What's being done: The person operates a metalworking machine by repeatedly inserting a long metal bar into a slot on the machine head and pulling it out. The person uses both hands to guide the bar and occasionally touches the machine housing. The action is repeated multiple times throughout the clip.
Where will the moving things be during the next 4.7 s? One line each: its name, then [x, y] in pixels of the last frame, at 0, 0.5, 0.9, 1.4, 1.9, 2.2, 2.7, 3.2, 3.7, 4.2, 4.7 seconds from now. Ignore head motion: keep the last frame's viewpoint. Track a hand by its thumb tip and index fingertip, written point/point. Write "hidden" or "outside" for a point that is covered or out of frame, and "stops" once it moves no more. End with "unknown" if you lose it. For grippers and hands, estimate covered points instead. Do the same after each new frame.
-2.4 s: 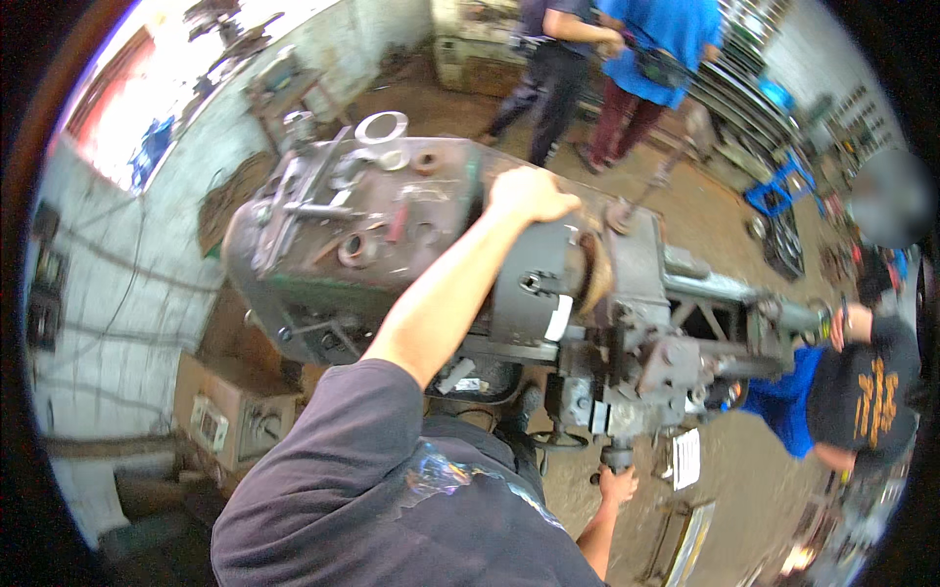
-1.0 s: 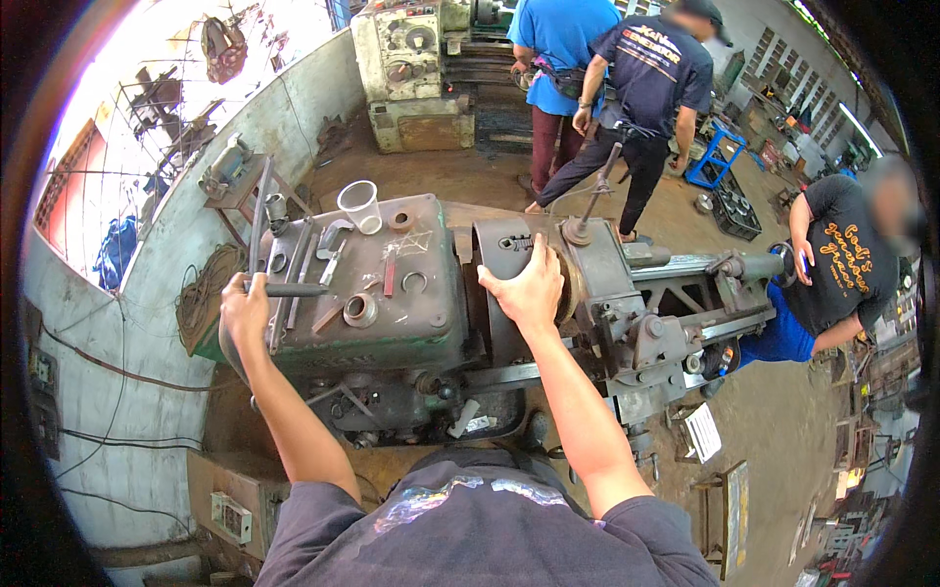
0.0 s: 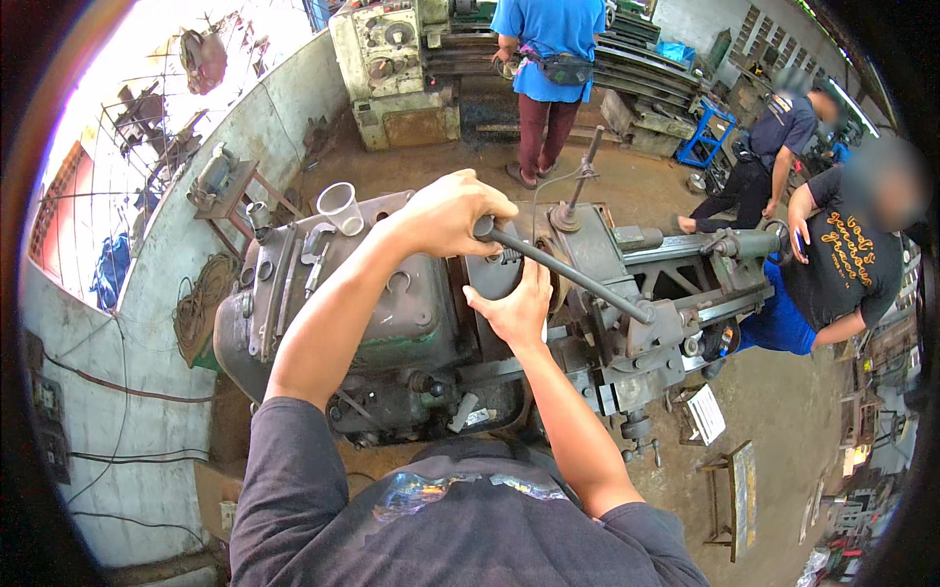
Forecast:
long T-handle chuck key: [511, 241] [533, 230] [528, 211] [462, 234] [494, 215] [496, 220] [513, 237] [513, 271] [537, 419] [410, 357] [462, 188]
round gray lathe chuck with workpiece: [496, 279] [501, 291] [523, 308] [523, 308] [523, 308] [523, 308] [511, 308] [506, 315] [500, 288] [497, 289] [490, 274]
left hand: [489, 252]/[485, 226] [512, 246]/[504, 218] [517, 246]/[496, 229] [517, 232]/[505, 225] [446, 203]/[452, 192] [444, 209]/[448, 201] [511, 268]/[506, 225] [513, 282]/[491, 258] [520, 429]/[513, 416] [418, 382]/[400, 393] [461, 213]/[436, 213]
right hand: [469, 291]/[528, 245] [490, 294]/[538, 260] [611, 127]/[610, 130] [379, 242]/[364, 225] [556, 242]/[587, 258] [564, 285]/[585, 272] [566, 273]/[586, 250] [576, 297]/[605, 277] [603, 434]/[606, 392] [516, 257]/[537, 235] [459, 282]/[515, 238]

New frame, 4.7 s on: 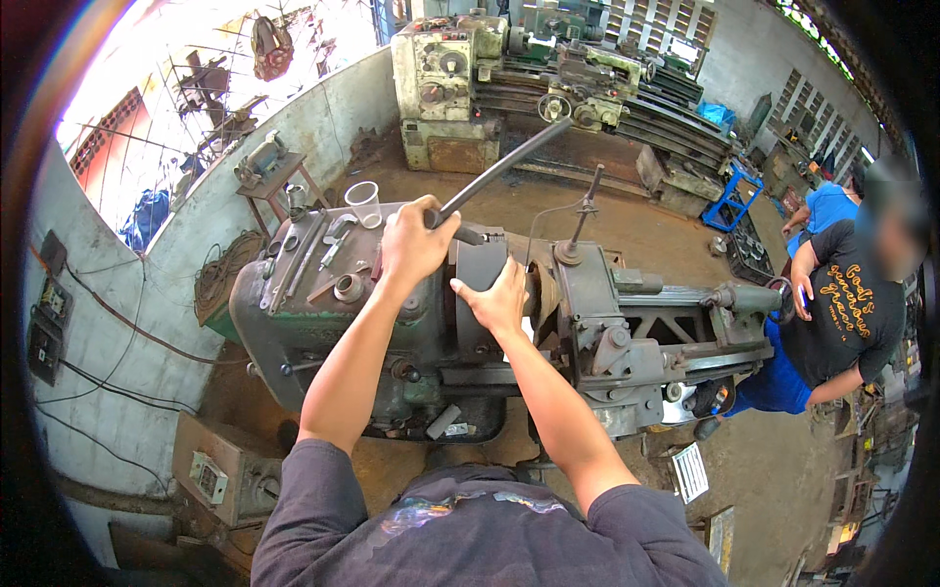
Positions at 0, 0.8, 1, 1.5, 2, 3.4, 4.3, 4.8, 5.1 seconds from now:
long T-handle chuck key: [461, 197] [503, 203] [516, 217] [509, 187] [496, 198] [527, 216] [518, 207] [517, 211] [513, 201]
left hand: [457, 217]/[438, 215] [488, 215]/[477, 193] [503, 225]/[498, 201] [492, 203]/[487, 184] [489, 212]/[478, 188] [538, 161]/[536, 165] [505, 223]/[506, 193] [501, 234]/[493, 208] [507, 221]/[491, 195]
right hand: [453, 284]/[511, 256] [454, 308]/[509, 270] [455, 308]/[509, 269] [455, 306]/[509, 268] [509, 287]/[526, 245] [543, 304]/[566, 310] [603, 224]/[605, 220] [589, 210]/[589, 206] [573, 206]/[583, 201]

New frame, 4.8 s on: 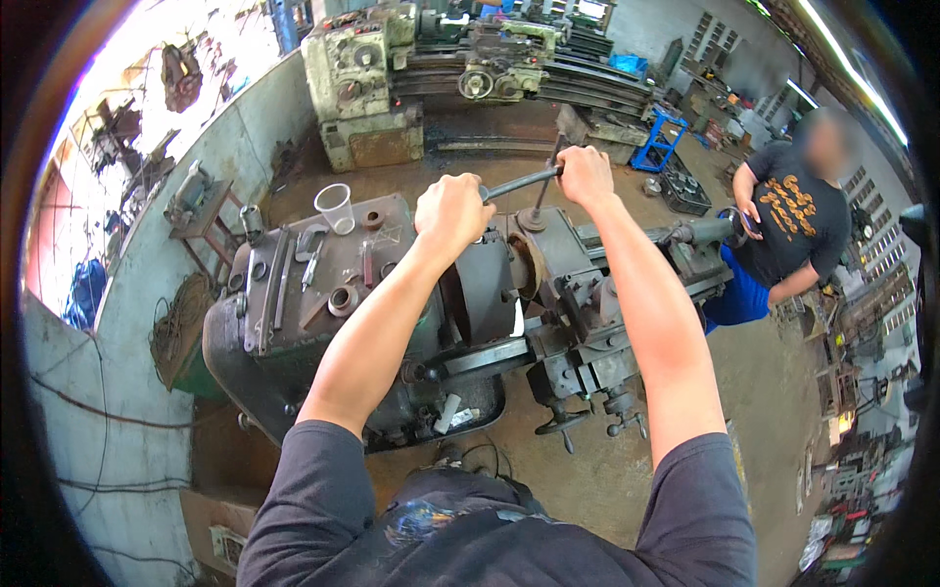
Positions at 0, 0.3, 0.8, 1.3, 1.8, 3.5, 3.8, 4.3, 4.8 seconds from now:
long T-handle chuck key: [502, 188] [493, 179] [468, 172] [470, 166] [485, 160] [260, 287] stops
round gray lathe chuck with workpiece: [486, 288] [486, 288] [486, 288] [486, 288] [486, 288] [477, 266] [472, 272] [463, 282] [463, 282]
left hand: [492, 213]/[475, 189] [493, 199]/[468, 177] [384, 151]/[378, 171] [395, 170]/[379, 166] [491, 165]/[466, 152] [478, 295]/[455, 288] [485, 336]/[467, 318] [479, 356]/[469, 343] [478, 359]/[466, 344]
right hand: [561, 176]/[560, 172] [543, 175]/[551, 169] [530, 175]/[542, 160] [557, 187]/[559, 177] [597, 237]/[617, 214] [586, 472]/[595, 466] [579, 465]/[589, 456] stops

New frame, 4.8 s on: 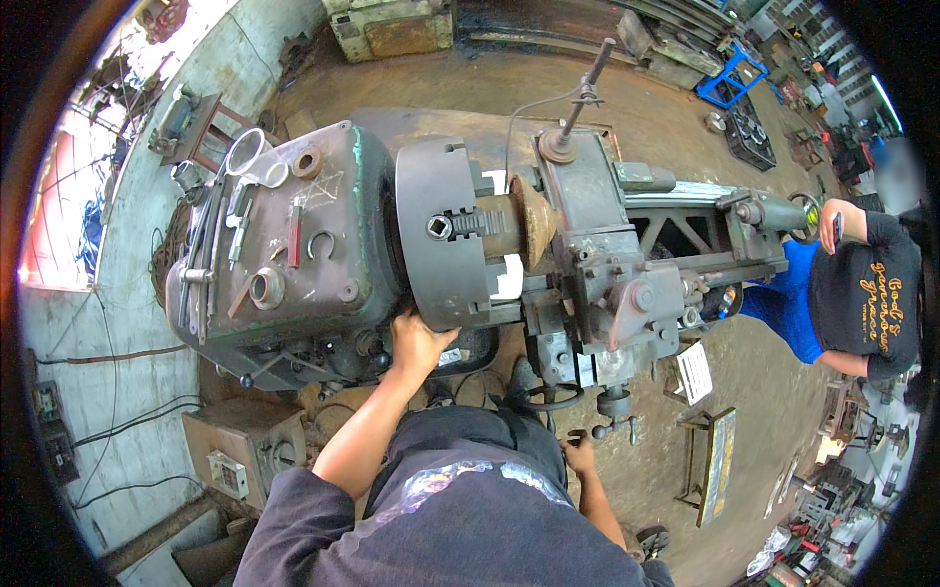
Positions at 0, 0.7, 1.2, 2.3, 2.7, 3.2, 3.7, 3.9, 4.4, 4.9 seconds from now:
left hand: [455, 329]/[442, 309] [455, 336]/[445, 320] [454, 338]/[445, 321] [454, 332]/[443, 317] [451, 324]/[428, 277] [478, 262]/[451, 201] [472, 154]/[444, 131] stops
right hand: [557, 440]/[570, 434] [626, 435]/[642, 429] [604, 430]/[629, 419] [609, 419]/[620, 422] stops

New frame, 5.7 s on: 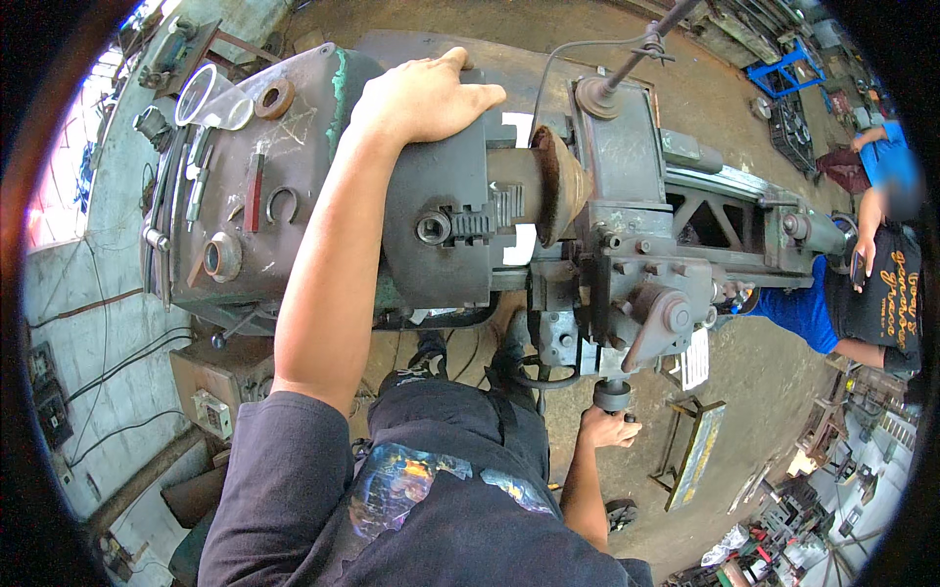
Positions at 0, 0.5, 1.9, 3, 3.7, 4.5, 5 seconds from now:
round gray lathe chuck with workpiece: [438, 194] [433, 203] [432, 188] [430, 190] [432, 191] [442, 188] [459, 193]
left hand: [490, 95]/[452, 60] [491, 98]/[452, 58] [483, 225]/[465, 151] [453, 310]/[425, 280] [446, 297]/[436, 284] [436, 339]/[416, 310] [137, 222]/[128, 228]
right hand: [604, 400]/[614, 412] [607, 400]/[615, 415] [608, 399]/[617, 413] [606, 399]/[616, 411] [606, 398]/[616, 411] [602, 406]/[629, 409] [516, 369]/[527, 367]

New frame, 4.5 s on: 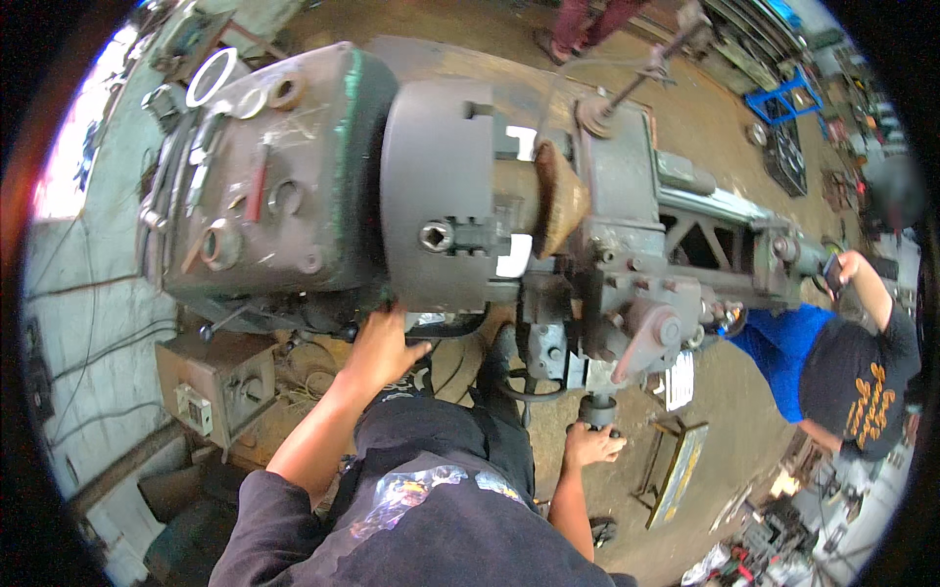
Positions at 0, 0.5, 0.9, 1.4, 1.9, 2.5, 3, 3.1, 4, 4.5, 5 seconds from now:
long T-handle chuck key: [151, 214] [151, 214] [169, 194] [102, 235] [348, 40] [518, 47] [512, 70] [517, 48] [565, 7] [585, 7] [591, 13]
round gray lathe chuck with workpiece: [441, 197] [461, 200] [455, 192] [448, 196] [450, 205] [452, 210] [452, 227] stops
left hand: [426, 345]/[408, 315] [136, 202]/[126, 208] [164, 185]/[158, 191] [107, 229]/[107, 217] [353, 78]/[292, 89] [487, 88]/[480, 34] [522, 88]/[465, 41] outside/[437, 9] outside outside outside
right hand: [586, 422]/[614, 425] [506, 377]/[518, 376] [399, 216]/[476, 151] [405, 268]/[493, 214] [406, 269]/[506, 212] [410, 271]/[509, 220] [652, 203]/[711, 184] [680, 174]/[725, 160] [723, 133]/[744, 132] [741, 159]/[764, 157] [735, 203]/[758, 198]

